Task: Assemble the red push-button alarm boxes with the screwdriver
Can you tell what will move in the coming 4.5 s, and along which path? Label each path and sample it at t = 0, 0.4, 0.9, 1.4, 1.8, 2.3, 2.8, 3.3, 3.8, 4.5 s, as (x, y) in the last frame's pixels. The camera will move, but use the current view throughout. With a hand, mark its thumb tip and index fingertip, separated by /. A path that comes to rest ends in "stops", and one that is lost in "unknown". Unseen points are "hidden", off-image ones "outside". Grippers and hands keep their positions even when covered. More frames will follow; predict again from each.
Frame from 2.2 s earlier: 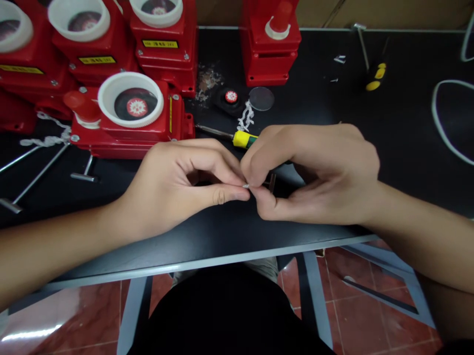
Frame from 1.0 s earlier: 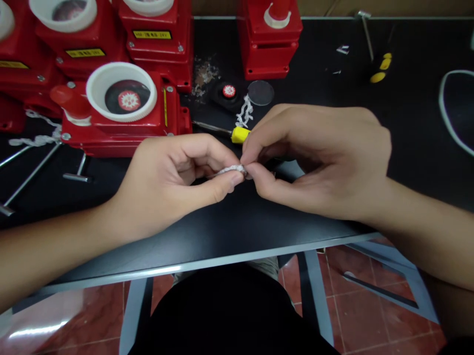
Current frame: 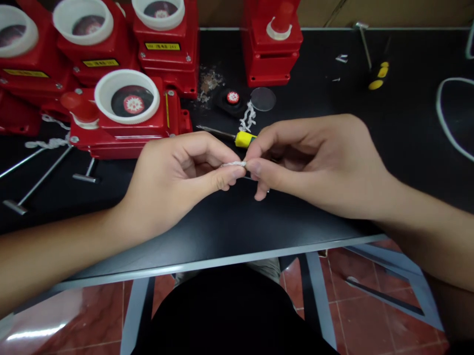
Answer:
white tether string: (236, 164) (238, 171) (231, 174) (224, 172) (241, 167) (246, 171) (242, 163) (242, 167) (241, 177) (236, 184)
left hand: (264, 179)/(244, 177) (258, 183)/(250, 174) (242, 178)/(238, 178) (243, 175)/(240, 172) (245, 165)/(239, 172) (255, 171)/(243, 174) (250, 180)/(252, 170) (247, 180)/(248, 173) (248, 184)/(246, 184) (245, 192)/(241, 194)
right hand: (234, 183)/(248, 180) (230, 187)/(253, 192) (226, 192)/(251, 186) (226, 195)/(244, 186) (243, 172)/(250, 161) (255, 166)/(251, 175) (260, 162)/(267, 167) (256, 170)/(272, 175) (256, 178)/(279, 182) (265, 177)/(271, 183)

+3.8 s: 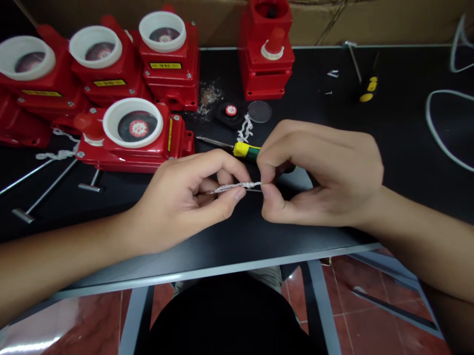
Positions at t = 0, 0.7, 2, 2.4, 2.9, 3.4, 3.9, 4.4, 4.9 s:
assembled red alarm box with white rim: (136, 139) (136, 139) (136, 139) (136, 139) (136, 139) (136, 139) (136, 139) (136, 139) (158, 157)
white tether string: (240, 185) (235, 192) (196, 178) (196, 178) (196, 178) (196, 178) (209, 229) (205, 221) (211, 232)
small T-shaped metal hammer: (254, 191) (254, 191) (254, 191) (254, 191) (254, 191) (254, 191) (254, 191) (232, 190) (245, 250)
left hand: (245, 193)/(243, 193) (243, 200)/(239, 202) (243, 231)/(252, 226) (246, 239)/(253, 241) (173, 210)/(189, 216) (185, 223)/(207, 225) (182, 223)/(185, 237) (144, 159)/(155, 149) (150, 174)/(170, 131)
right hand: (253, 187)/(274, 192) (262, 186)/(267, 192) (263, 137)/(256, 145) (251, 140)/(242, 148) (263, 193)/(255, 189) (230, 222)/(234, 209) (238, 229)/(233, 233) (250, 210)/(239, 199) (269, 212)/(251, 217)

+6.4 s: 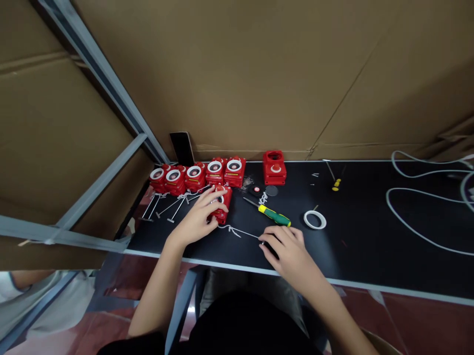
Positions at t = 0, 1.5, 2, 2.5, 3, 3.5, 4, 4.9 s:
white tether string: (230, 229) (196, 210) stops
small T-shaped metal hammer: (252, 236) (174, 215) stops
red alarm box cover with round opening: (275, 163) (275, 163) (275, 163) (275, 163) (275, 163) (275, 163) (277, 161) (287, 169)
left hand: (210, 218)/(226, 215) (184, 222)/(195, 214) (261, 206)/(272, 211) (275, 237)/(278, 244) (268, 229)/(274, 238) (271, 247)/(274, 251) (271, 246)/(275, 251) (261, 218)/(267, 215)
right hand: (263, 241)/(259, 241) (337, 230)/(323, 230) (356, 145)/(345, 145) (295, 179)/(289, 181) (290, 184)/(277, 178) (286, 181)/(275, 167) (283, 180)/(273, 168) (296, 187)/(294, 182)

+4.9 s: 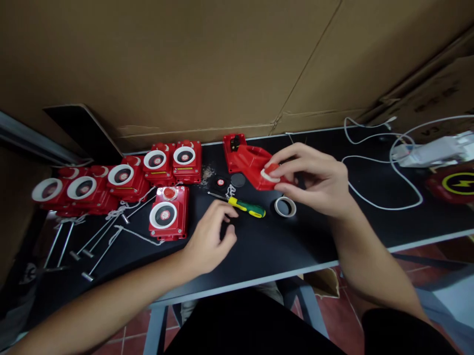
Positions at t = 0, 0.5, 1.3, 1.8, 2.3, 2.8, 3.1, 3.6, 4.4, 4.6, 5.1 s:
red alarm box cover with round opening: (256, 166) (227, 234) (229, 230) (234, 237) (232, 243) stops
white plastic ring: (285, 207) (285, 207) (285, 207) (278, 214) (237, 228) stops
left hand: (230, 224)/(236, 220) (223, 220)/(226, 209) (234, 242)/(226, 204) (236, 260)/(230, 209) (229, 238)/(230, 216) (231, 239)/(234, 218) stops
right hand: (268, 186)/(265, 181) (228, 261)/(229, 256) (286, 209)/(288, 191) (274, 220)/(278, 203) (235, 238)/(235, 212) stops

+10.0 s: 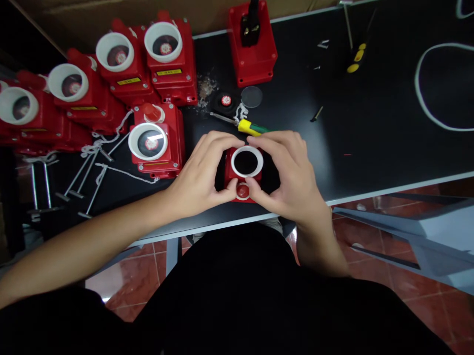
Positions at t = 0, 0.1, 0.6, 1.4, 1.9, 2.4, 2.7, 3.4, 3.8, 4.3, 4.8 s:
right hand: (242, 179)/(245, 144) (239, 180)/(246, 143) (238, 188)/(246, 140) (243, 179)/(250, 146) (240, 176)/(248, 141) (239, 186)/(245, 141) (241, 184)/(245, 140) (244, 183)/(243, 142) (247, 183)/(244, 140) (259, 175)/(253, 140) (261, 172)/(255, 143)

